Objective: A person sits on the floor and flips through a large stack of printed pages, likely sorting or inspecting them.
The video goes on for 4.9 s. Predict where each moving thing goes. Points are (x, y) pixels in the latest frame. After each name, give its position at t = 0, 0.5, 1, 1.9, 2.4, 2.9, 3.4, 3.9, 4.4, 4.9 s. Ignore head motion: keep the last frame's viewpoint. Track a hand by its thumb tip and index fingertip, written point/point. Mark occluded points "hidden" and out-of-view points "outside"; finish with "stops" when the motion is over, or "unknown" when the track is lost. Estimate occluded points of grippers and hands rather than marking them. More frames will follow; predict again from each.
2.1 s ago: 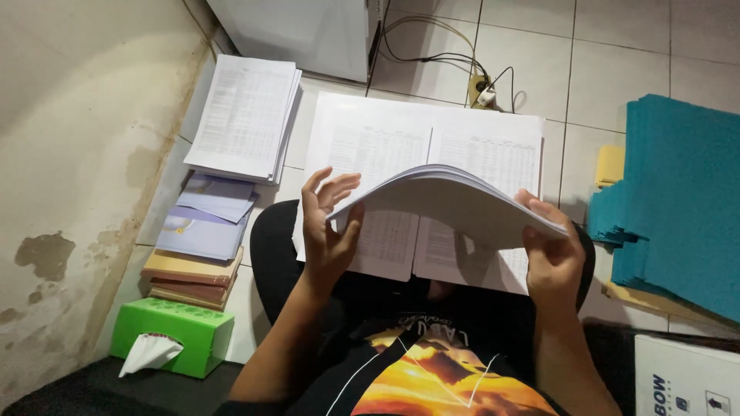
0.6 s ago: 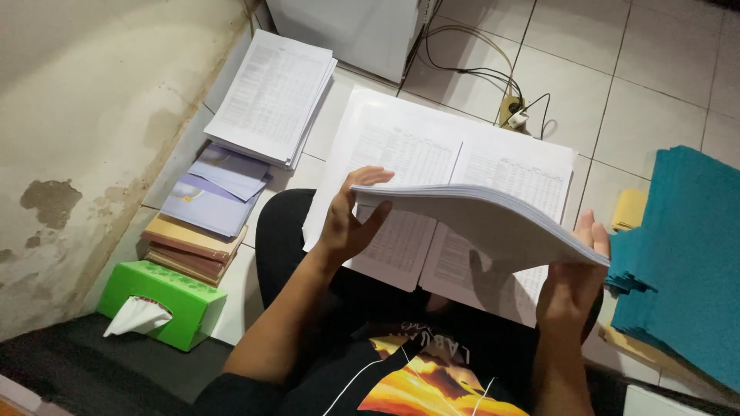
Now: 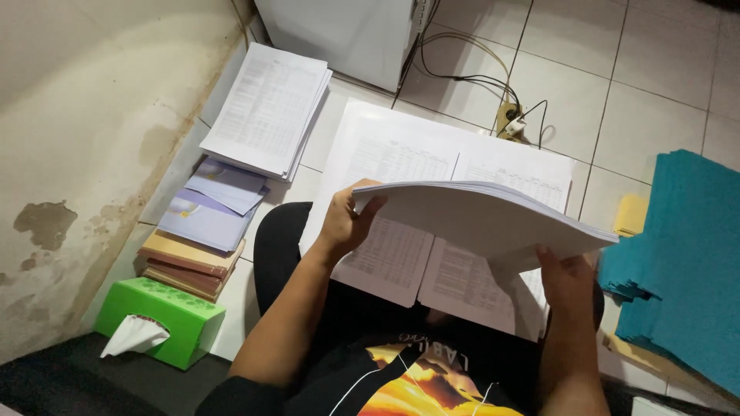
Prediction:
thick sheaf of printed pages: (480, 216) (447, 260) (527, 246) (527, 231) (518, 182) (375, 115) (229, 104) (259, 108) (250, 105) (252, 111)
left hand: (389, 197)/(394, 194) (403, 250)/(409, 220) (417, 298)/(437, 253) (433, 234)/(437, 222) (383, 285)/(375, 223) (283, 203)/(286, 192) (213, 163)/(209, 167) (236, 149)/(222, 156) (229, 145)/(214, 154) (243, 178)/(240, 165)
right hand: (540, 248)/(552, 249) (461, 342)/(468, 331) (536, 291)/(563, 315) (540, 264)/(542, 249) (528, 243)/(532, 217) (412, 192)/(371, 158) (403, 183)/(413, 196) stops

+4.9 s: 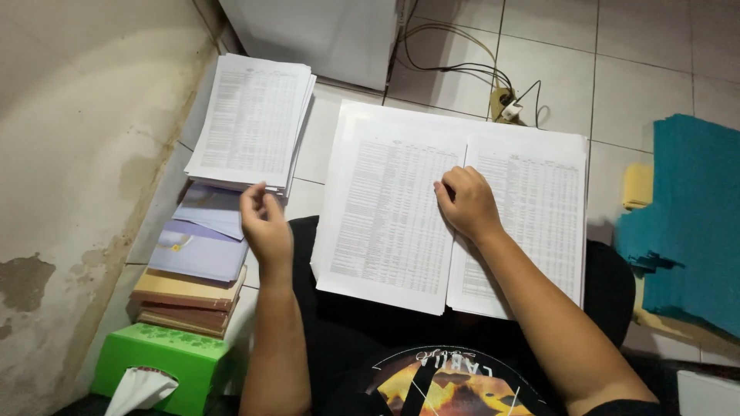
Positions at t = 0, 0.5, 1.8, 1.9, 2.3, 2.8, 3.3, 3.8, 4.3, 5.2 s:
left hand: (269, 196)/(265, 183) (452, 239)/(443, 208) (452, 235)/(442, 206) (450, 233)/(441, 203) (444, 230)/(438, 204) outside (478, 394)/(458, 379) (490, 314)/(493, 276) (464, 312)/(475, 287) (479, 313)/(474, 307)
right hand: (436, 183)/(446, 193) (467, 166)/(461, 186) (444, 183)/(453, 196) (442, 182)/(452, 195) (465, 180)/(469, 195) (580, 361)/(575, 369) (497, 319)/(501, 286) (508, 311)/(513, 290) (508, 321)/(513, 298) (499, 331)/(506, 293)

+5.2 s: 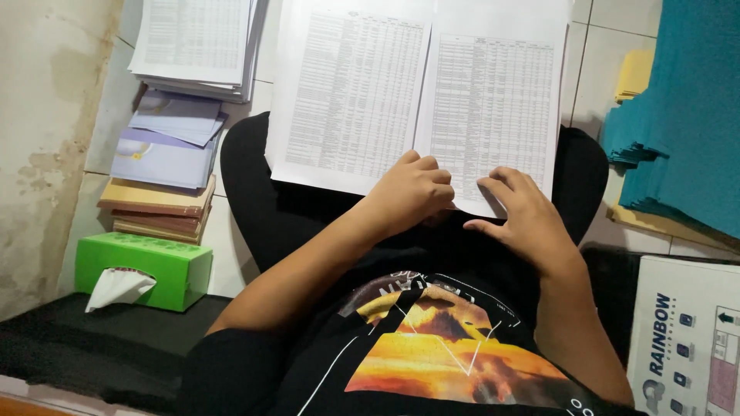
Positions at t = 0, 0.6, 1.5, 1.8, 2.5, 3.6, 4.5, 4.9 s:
thin bundle of printed pages: (491, 121) (488, 118) (368, 98) (364, 101) (366, 100) (494, 116) (377, 104) (502, 54)
left hand: (449, 206)/(443, 199) (323, 203)/(321, 152) (317, 194)/(310, 169) (312, 182)/(309, 177) (318, 196)/(308, 179) (443, 194)/(441, 192) (331, 175)/(325, 174) (428, 160)/(427, 153)
right hand: (473, 224)/(481, 183) (522, 209)/(494, 175) (351, 171)/(334, 146) (351, 175)/(333, 147) (356, 184)/(335, 154) (476, 206)/(471, 169) (336, 192)/(356, 149) (562, 72)/(555, 67)

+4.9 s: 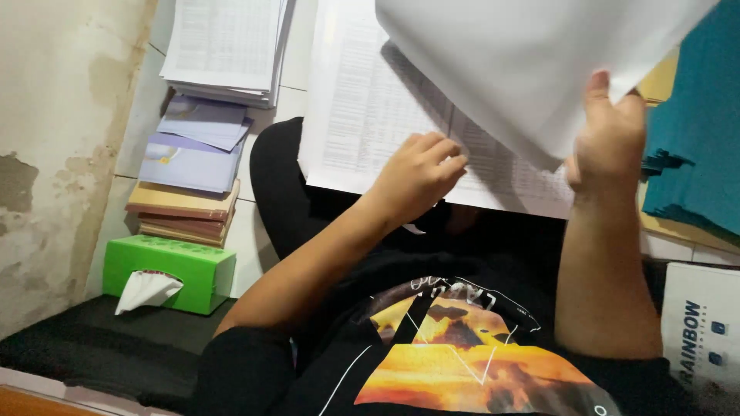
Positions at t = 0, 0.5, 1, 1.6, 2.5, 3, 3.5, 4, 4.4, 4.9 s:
thin bundle of printed pages: (538, 58) (526, 116) (541, 76) (389, 97) (541, 78) (522, 105) (391, 85) (406, 105) (556, 43) (518, 107)
left hand: (461, 168)/(461, 161) (460, 200)/(460, 198) (384, 159)/(379, 128) (347, 191)/(334, 184) (466, 213)/(470, 187) (466, 170)/(473, 162) (352, 196)/(342, 182) (352, 164)/(345, 168) (478, 177)/(473, 161) (449, 193)/(447, 191)
right hand: (605, 77)/(596, 71) (525, 195)/(496, 161) (580, 127)/(571, 132) (375, 168)/(363, 145) (521, 159)/(513, 141) (539, 192)/(504, 157) (379, 155)/(365, 142) (366, 188)/(373, 152) (634, 81)/(640, 63) (504, 185)/(486, 157)

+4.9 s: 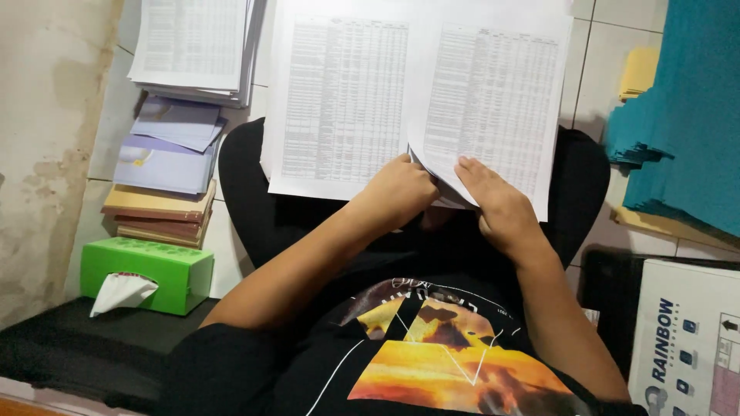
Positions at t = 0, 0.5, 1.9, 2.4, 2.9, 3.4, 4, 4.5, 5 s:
thin bundle of printed pages: (488, 116) (488, 79) (489, 116) (485, 110) (377, 85) (370, 103) (389, 103) (515, 76) (493, 116)
left hand: (424, 202)/(422, 200) (337, 179)/(327, 156) (431, 218)/(424, 204) (427, 186)/(428, 184) (320, 199)/(311, 183) (317, 180)/(304, 185) (324, 145)/(338, 134) (434, 210)/(438, 189) (452, 187)/(450, 187)
right hand: (477, 194)/(458, 166) (522, 151)/(512, 140) (470, 194)/(459, 168) (488, 189)/(483, 179) (371, 165)/(351, 142) (363, 185)/(342, 148) (382, 175)/(364, 146) (518, 152)/(526, 121) (483, 192)/(467, 162)

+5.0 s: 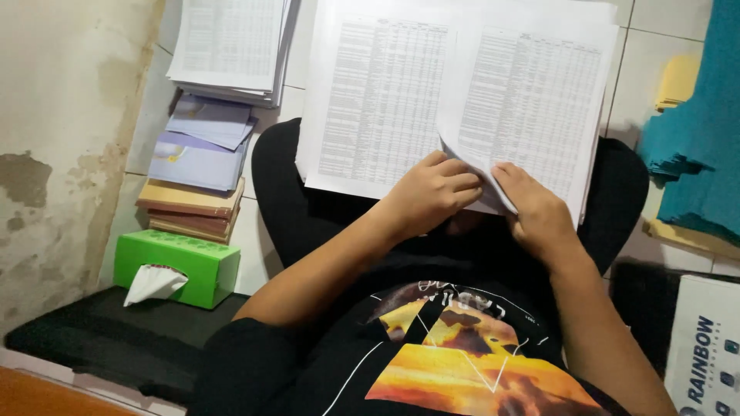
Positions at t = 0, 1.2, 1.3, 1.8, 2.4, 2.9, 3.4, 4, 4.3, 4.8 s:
thin bundle of printed pages: (523, 121) (431, 72) (511, 53) (513, 124) (452, 46) (390, 99) (388, 108) (393, 101) (396, 99) (500, 53)
left hand: (478, 193)/(476, 193) (377, 139)/(387, 123) (435, 172)/(442, 161) (455, 213)/(452, 204) (342, 183)/(334, 166) (335, 176)/(334, 182) (342, 200)/(331, 189) (332, 182)/(322, 187) (326, 176)/(325, 182) (463, 183)/(469, 176)
right hand: (509, 199)/(494, 167) (458, 115)/(461, 115) (567, 85)/(565, 93) (492, 201)/(483, 171) (468, 117)/(459, 89) (380, 170)/(365, 144) (376, 175)/(364, 155) (381, 175)/(368, 154) (379, 177)/(371, 153) (530, 79)/(533, 82)

